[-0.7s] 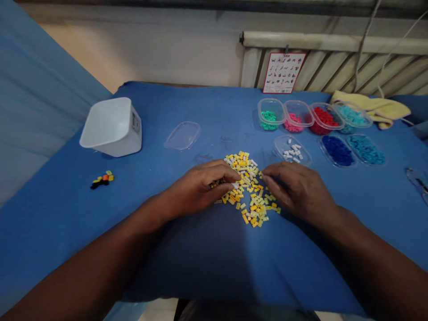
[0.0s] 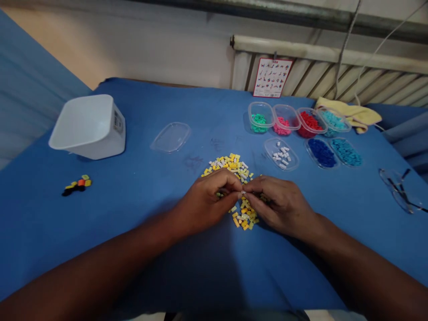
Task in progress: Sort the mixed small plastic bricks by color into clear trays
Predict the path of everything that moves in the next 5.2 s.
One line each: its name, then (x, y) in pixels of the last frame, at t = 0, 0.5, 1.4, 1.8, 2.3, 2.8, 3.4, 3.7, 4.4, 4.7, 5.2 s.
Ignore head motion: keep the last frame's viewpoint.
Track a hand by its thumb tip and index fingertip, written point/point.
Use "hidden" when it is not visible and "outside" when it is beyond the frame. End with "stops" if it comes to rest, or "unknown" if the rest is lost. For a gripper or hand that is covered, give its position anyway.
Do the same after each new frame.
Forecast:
small white brick: (242, 192) (281, 145) hidden hidden hidden hidden hidden hidden hidden hidden hidden
small white brick: hidden hidden hidden hidden hidden hidden (242, 205) (247, 208) (248, 197) (286, 156) hidden
left hand: (242, 195)/(241, 195) (226, 177)/(229, 179) (213, 196)/(217, 200) (211, 196)/(212, 204) (207, 197)/(213, 202) (209, 202)/(211, 208) (238, 208)/(235, 211) (248, 207)/(247, 212) (242, 200)/(240, 196) (221, 185)/(233, 179) (222, 190)/(224, 191)
right hand: (247, 197)/(241, 196) (284, 149)/(280, 145) (239, 228)/(222, 209) (246, 233)/(239, 221) (257, 199)/(251, 199) (256, 200)/(250, 200) (247, 216)/(243, 213) (250, 213)/(248, 211) (253, 205)/(248, 204) (287, 161)/(286, 156) (264, 183)/(257, 173)

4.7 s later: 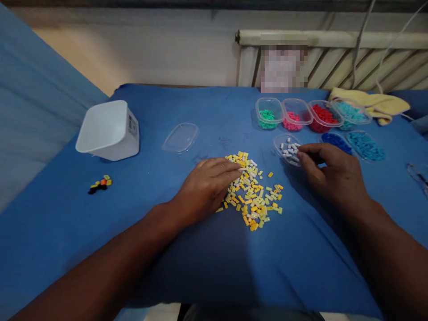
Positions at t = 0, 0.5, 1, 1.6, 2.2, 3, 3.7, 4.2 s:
left hand: (230, 183)/(243, 176) (231, 187)/(233, 188) (220, 188)/(231, 183) (231, 192)/(239, 191) (234, 190)/(238, 180) (235, 192)/(239, 189) (223, 173)/(226, 173) (213, 160)/(216, 161)
right hand: (299, 157)/(297, 152) (275, 179)/(267, 169) (263, 204)/(254, 199) (257, 210)/(244, 201) (254, 201)/(245, 194) (253, 195)/(243, 191) (246, 193)/(241, 190) (239, 194)/(236, 194)

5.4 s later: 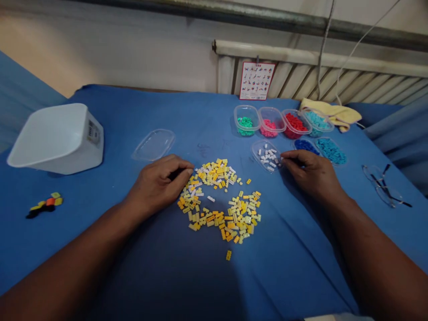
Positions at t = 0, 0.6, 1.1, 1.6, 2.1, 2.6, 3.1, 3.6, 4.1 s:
narrow white brick: (211, 199) (211, 199) (211, 199) (211, 199) (211, 199) (216, 198) (237, 211) (236, 202) (269, 156)
left hand: (193, 171)/(194, 173) (201, 192)/(206, 192) (204, 200)/(203, 205) (198, 207)/(199, 213) (203, 206)/(200, 213) (215, 202)/(213, 206) (240, 216)/(239, 206) (239, 216)/(237, 194) (188, 160)/(190, 156)
right hand: (285, 161)/(280, 157) (295, 162)/(291, 156) (271, 185)/(264, 180) (270, 189)/(262, 184) (269, 190)/(261, 185) (259, 200)/(250, 195) (243, 226)/(238, 221) (241, 218)/(231, 215) (270, 157)/(268, 154)

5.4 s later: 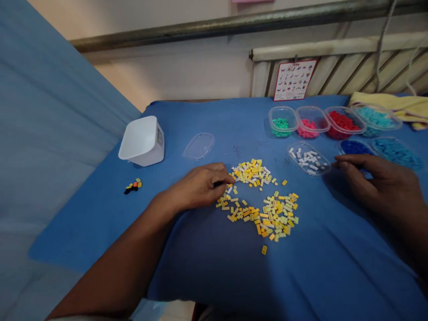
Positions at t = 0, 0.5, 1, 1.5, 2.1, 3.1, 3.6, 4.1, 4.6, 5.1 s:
small white brick: hidden hidden hidden hidden hidden hidden hidden (277, 207) (313, 150) hidden
left hand: (227, 187)/(237, 187) (226, 185)/(234, 185) (227, 184)/(232, 177) (228, 188)/(233, 188) (228, 191)/(233, 185) (232, 195)/(234, 186) (233, 190)/(233, 192) (273, 209)/(272, 212) (270, 200)/(277, 203) (291, 165)/(299, 163)
right hand: (343, 168)/(335, 160) (338, 172)/(331, 163) (336, 174)/(327, 166) (332, 174)/(324, 166) (330, 175)/(324, 169) (332, 176)/(325, 170) (334, 177)/(327, 170) (287, 219)/(277, 211) (317, 155)/(312, 150) (332, 152)/(327, 151)

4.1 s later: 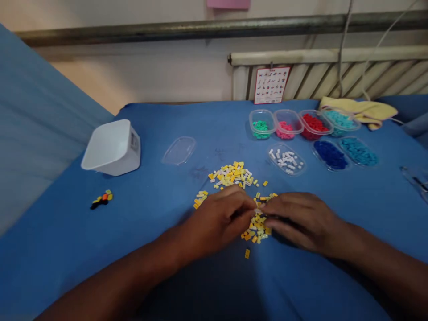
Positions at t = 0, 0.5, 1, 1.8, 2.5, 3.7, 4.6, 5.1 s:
small white brick: (258, 211) (291, 152) hidden hidden hidden hidden hidden hidden
small white brick: hidden hidden hidden (214, 180) hidden (269, 204) (294, 150) hidden
left hand: (255, 214)/(255, 217) (252, 205)/(259, 207) (271, 168)/(278, 166) (215, 179)/(215, 180) (218, 186)/(221, 186) (275, 208)/(261, 198) (224, 157)/(225, 155) (224, 158)/(225, 155)
right hand: (269, 223)/(258, 216) (294, 157)/(290, 152) (307, 154)/(303, 152) (305, 160)/(303, 157) (304, 165)/(301, 160) (273, 210)/(263, 203) (297, 152)/(294, 147) (290, 162)/(279, 154)

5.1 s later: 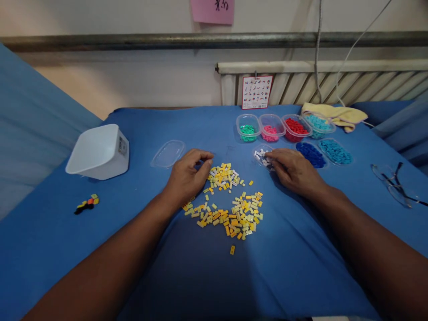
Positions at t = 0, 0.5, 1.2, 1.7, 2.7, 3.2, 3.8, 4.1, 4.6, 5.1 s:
left hand: (211, 161)/(214, 158) (208, 174)/(215, 175) (231, 206)/(240, 194) unknown
right hand: (275, 163)/(265, 157) (290, 165)/(281, 159) (284, 173)/(276, 168) (275, 185)/(265, 180) (273, 193)/(264, 190) (273, 194)/(264, 189) (272, 193)/(263, 189) (268, 195)/(258, 192) stops

